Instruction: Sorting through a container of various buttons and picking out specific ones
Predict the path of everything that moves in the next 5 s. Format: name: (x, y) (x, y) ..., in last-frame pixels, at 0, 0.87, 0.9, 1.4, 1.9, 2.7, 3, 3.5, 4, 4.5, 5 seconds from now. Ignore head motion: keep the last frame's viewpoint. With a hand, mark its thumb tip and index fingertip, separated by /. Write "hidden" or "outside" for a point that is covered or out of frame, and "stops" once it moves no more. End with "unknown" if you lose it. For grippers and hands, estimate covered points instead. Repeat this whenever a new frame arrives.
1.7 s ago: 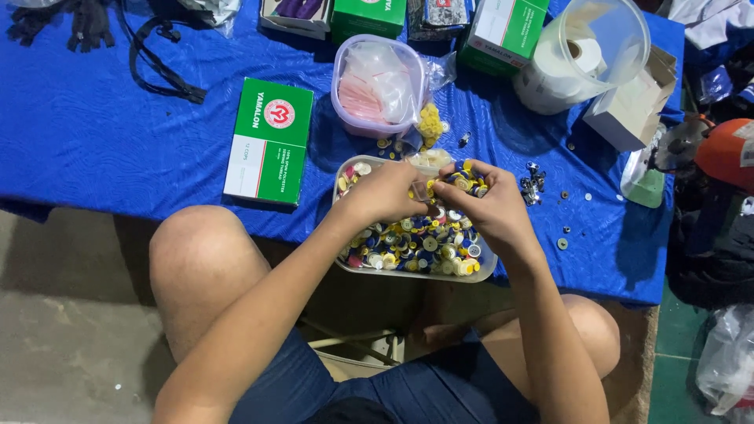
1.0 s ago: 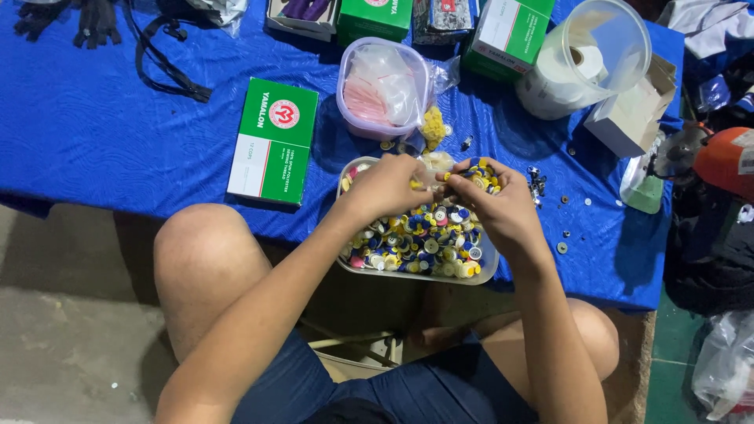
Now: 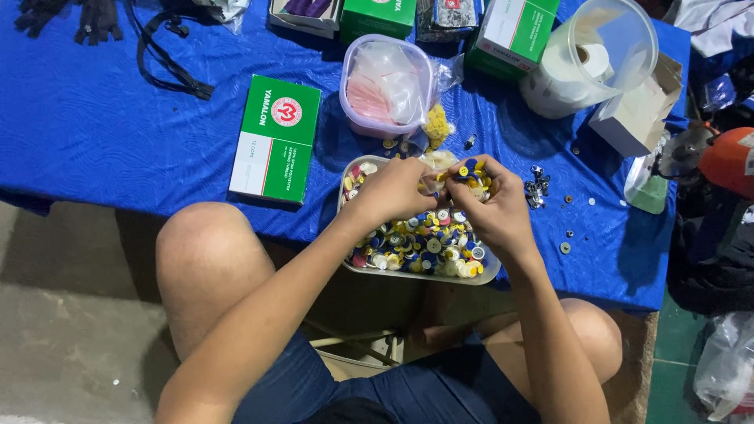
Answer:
small clear bag of yellow buttons: (428, 184) (424, 172) (421, 165) (415, 165) (423, 168) (413, 167) (417, 167) (418, 169) (412, 179) (418, 172) (416, 174)
handful of blue, yellow and white buttons: (475, 179) (487, 169) (486, 168) (455, 200) (455, 192) (457, 183) (441, 200) hidden hidden hidden hidden
left hand: (441, 203)/(430, 191) (442, 179)/(438, 173) (441, 171)/(435, 166) (430, 171)/(431, 163) (438, 189)/(441, 167) (427, 175)/(434, 165) (421, 178)/(428, 168) (425, 178)/(430, 167) (403, 184)/(402, 185) (417, 174)/(414, 178) (411, 182)/(410, 180)
right hand: (443, 186)/(446, 170) (459, 177)/(459, 165) (461, 176)/(461, 163) (453, 174)/(434, 175) (443, 180)/(435, 182) (432, 179)/(430, 183) (428, 187)/(423, 194) (431, 190)/(428, 176) (434, 214)/(431, 206) (419, 229)/(417, 226) (412, 228)/(410, 223)

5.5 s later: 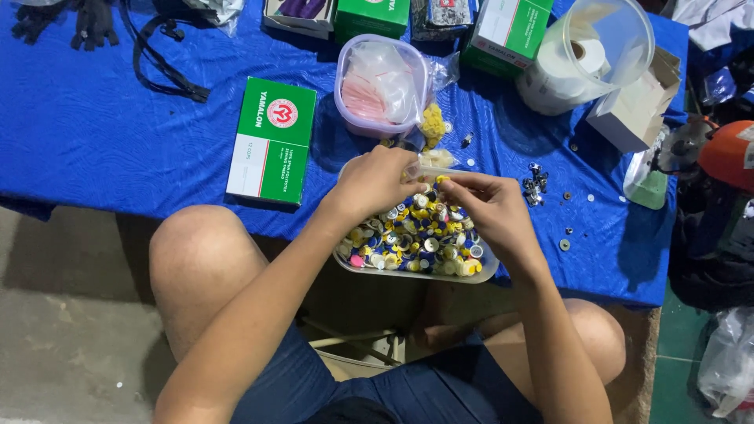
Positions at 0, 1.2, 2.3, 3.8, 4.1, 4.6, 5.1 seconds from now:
small clear bag of yellow buttons: (413, 173) (415, 170) (413, 157) (405, 168) (401, 150) (413, 174) (407, 205)
left hand: (419, 187)/(414, 170) (430, 186)/(424, 169) (436, 161)/(434, 159) (430, 168)/(419, 160) (434, 142)/(417, 137) (434, 174)/(422, 170) (401, 214)/(396, 201)
right hand: (442, 186)/(437, 178) (448, 180)/(444, 174) (450, 178)/(449, 163) (437, 217)/(427, 206) (400, 232)/(404, 215) (426, 221)/(416, 213) (415, 226)/(415, 222)

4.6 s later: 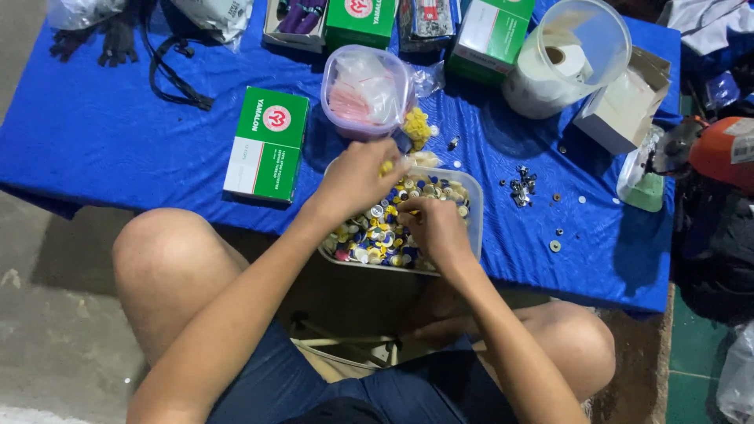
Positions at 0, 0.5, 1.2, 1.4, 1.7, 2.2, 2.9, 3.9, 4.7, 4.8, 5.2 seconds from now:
small clear bag of yellow buttons: (388, 167) (392, 203) (395, 202) (389, 195) (386, 187) (388, 194) (392, 196) (383, 176) (384, 171) (383, 169) (376, 169)
left hand: (407, 166)/(398, 164) (387, 211)/(382, 200) (385, 207)/(378, 201) (383, 201)/(377, 193) (376, 196)/(372, 186) (378, 198)/(375, 191) (379, 205)/(379, 196) (393, 181)/(395, 178) (400, 175)/(406, 176) (401, 174)/(408, 177) (394, 172)/(394, 170)
right hand: (408, 217)/(399, 209) (400, 223)/(400, 219) (410, 211)/(409, 208) (400, 221)/(401, 213) (391, 222)/(390, 211) (391, 203)/(392, 205) (418, 178)/(413, 204) (423, 181)/(420, 189) (414, 178)/(403, 185) (414, 176)/(401, 184) (412, 179)/(404, 197)

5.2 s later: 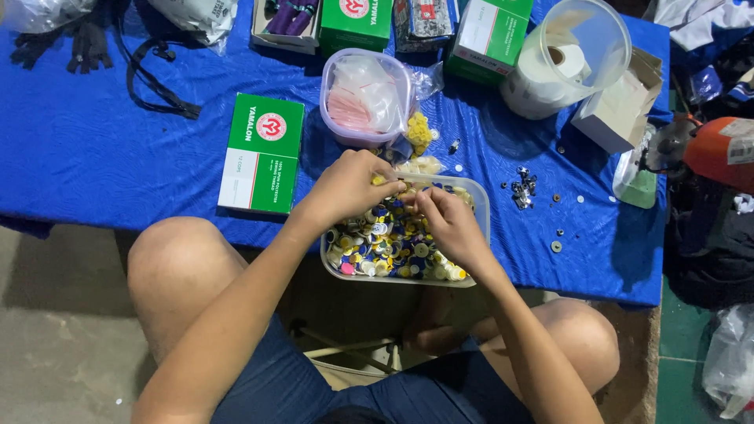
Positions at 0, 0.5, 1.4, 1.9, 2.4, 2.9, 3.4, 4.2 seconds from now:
left hand: (400, 184)/(399, 181) (396, 184)/(394, 177) (387, 205)/(389, 204) (381, 212)/(383, 206) (378, 198)/(383, 198) (409, 192)/(388, 214) (387, 208)/(385, 207) (378, 201)/(382, 205)
right hand: (418, 190)/(409, 208) (444, 181)/(437, 191) (422, 213)/(423, 210) (434, 212)/(413, 209) (415, 206)/(416, 204) (429, 209)/(417, 212) (410, 232)/(406, 222) (417, 224)/(412, 220)

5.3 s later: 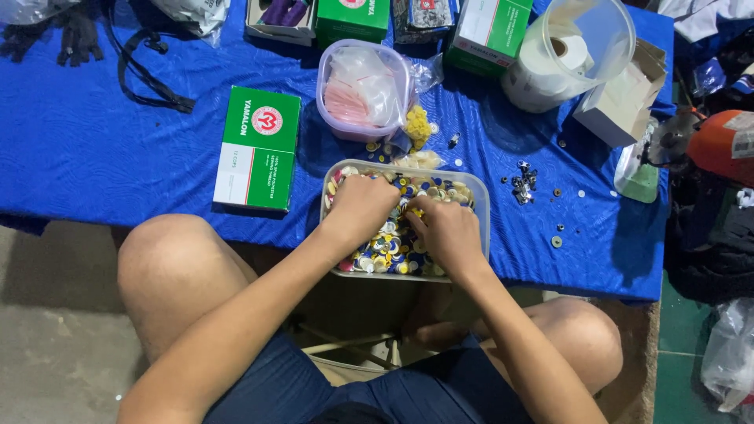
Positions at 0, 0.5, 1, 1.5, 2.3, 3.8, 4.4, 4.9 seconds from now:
small clear bag of yellow buttons: hidden hidden (392, 191) (390, 207) (388, 186) hidden (386, 187) (396, 187)
left hand: (380, 196)/(383, 205) (377, 200)/(380, 212) (402, 192)/(409, 189) (388, 209)/(384, 202) (397, 193)/(398, 188) (379, 234)/(382, 220) (408, 199)/(413, 188) (423, 206)/(429, 194)
right hand: (413, 216)/(411, 207) (428, 195)/(427, 194) (427, 204)/(417, 198) (416, 207)/(417, 212) (429, 200)/(419, 195) (407, 254)/(404, 242) (413, 202)/(408, 198) (428, 195)/(417, 196)

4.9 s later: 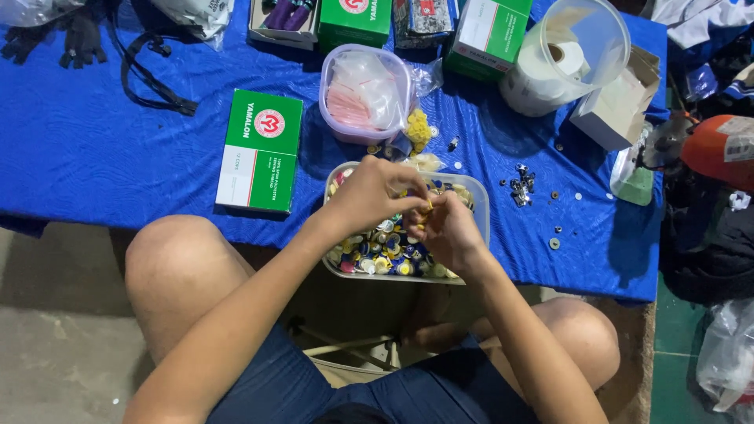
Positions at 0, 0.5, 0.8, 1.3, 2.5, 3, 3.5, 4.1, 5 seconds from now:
small clear bag of yellow buttons: (398, 190) (401, 187) (407, 203) hidden hidden (399, 201) (400, 194) (394, 189) (410, 202)
left hand: (425, 208)/(431, 197) (429, 194)/(437, 187) (421, 211)/(417, 210) (397, 229)/(396, 220) (396, 219)/(394, 222) (400, 211)/(400, 202) (409, 201)/(409, 197) (410, 196)/(409, 192) (444, 202)/(450, 196)
right hand: (429, 198)/(419, 198) (426, 190)/(418, 209) (435, 190)/(447, 225) (424, 235)/(417, 225) (411, 235)/(412, 231) (406, 220)/(406, 217) (414, 237)/(413, 227) (418, 203)/(413, 204) (441, 180)/(412, 191)

